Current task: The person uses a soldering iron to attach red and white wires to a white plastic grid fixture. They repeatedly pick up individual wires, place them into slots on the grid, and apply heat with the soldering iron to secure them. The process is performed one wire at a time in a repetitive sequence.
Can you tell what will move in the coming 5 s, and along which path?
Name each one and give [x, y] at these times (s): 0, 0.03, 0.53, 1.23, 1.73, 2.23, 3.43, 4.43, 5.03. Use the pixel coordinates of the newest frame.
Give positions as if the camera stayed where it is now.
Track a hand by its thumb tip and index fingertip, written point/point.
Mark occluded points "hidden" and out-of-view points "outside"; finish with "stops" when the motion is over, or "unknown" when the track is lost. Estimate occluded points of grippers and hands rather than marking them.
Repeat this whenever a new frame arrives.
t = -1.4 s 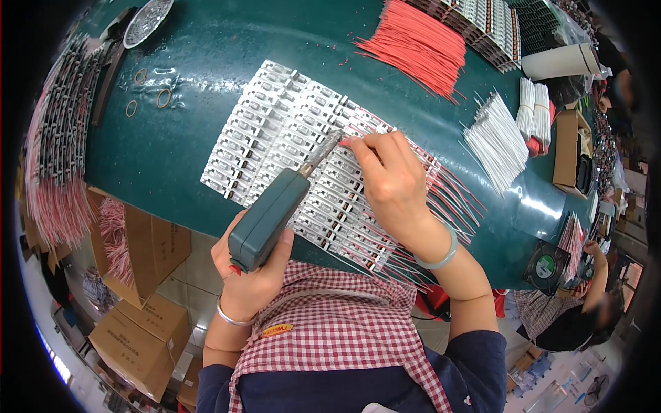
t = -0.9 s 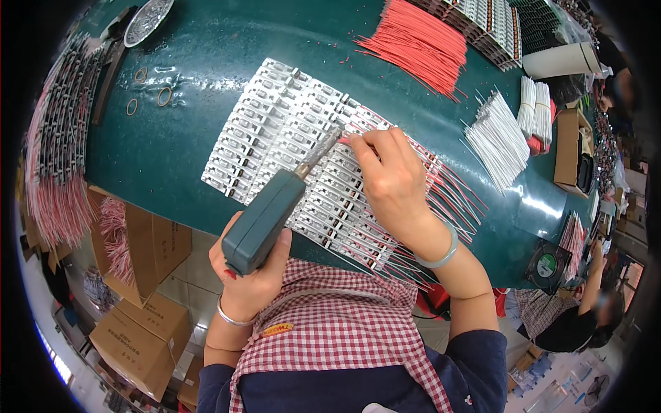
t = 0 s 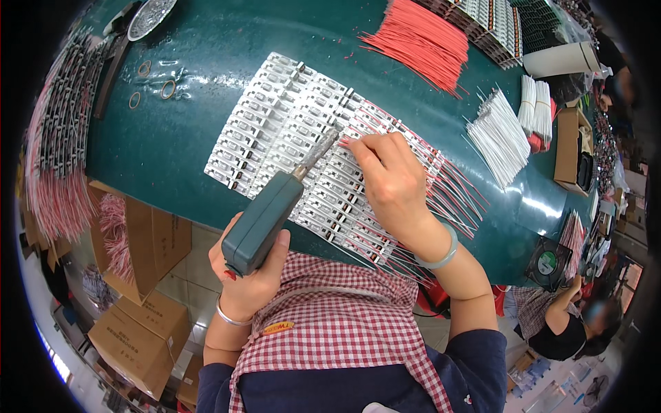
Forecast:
dark green soldering gun: [268, 213] [269, 213] [277, 211] [263, 220] [270, 220] [254, 226] [258, 235] [262, 239] [255, 241]
thin red wires: [347, 139] [347, 139] [347, 139] [344, 147] [341, 148] [341, 148] [336, 157] [333, 166] [334, 167]
left hand: [283, 234]/[273, 220] [284, 234]/[273, 220] [285, 234]/[277, 223] [277, 243]/[266, 228] [280, 242]/[271, 230] [274, 249]/[263, 235] [273, 254]/[263, 241] [273, 259]/[264, 246] [269, 260]/[262, 249]
right hand: [364, 158]/[355, 144] [363, 158]/[355, 144] [359, 158]/[359, 147] [365, 168]/[354, 150] [356, 167]/[353, 150] [356, 168]/[352, 151] [353, 181]/[347, 162] [348, 189]/[342, 170] [347, 188]/[343, 171]

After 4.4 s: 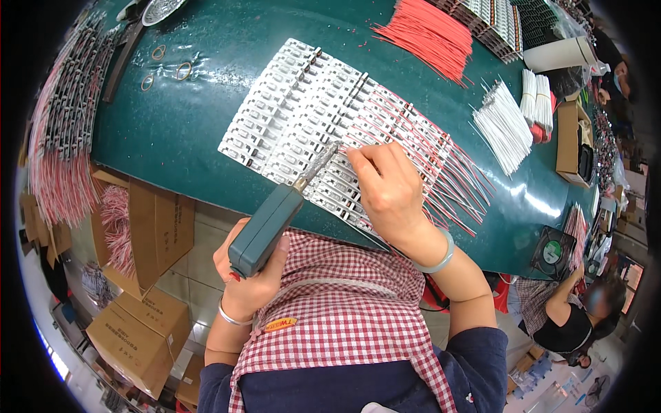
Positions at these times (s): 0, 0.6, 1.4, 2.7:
dark green soldering gun: [273, 220] [265, 222] [266, 228] [211, 102]
left hand: [283, 241]/[275, 227] [280, 243]/[272, 230] [279, 249]/[270, 234] [211, 178]/[211, 185]
right hand: [360, 171]/[355, 151] [359, 170]/[356, 153] [359, 170]/[351, 156] [386, 59]/[393, 52]

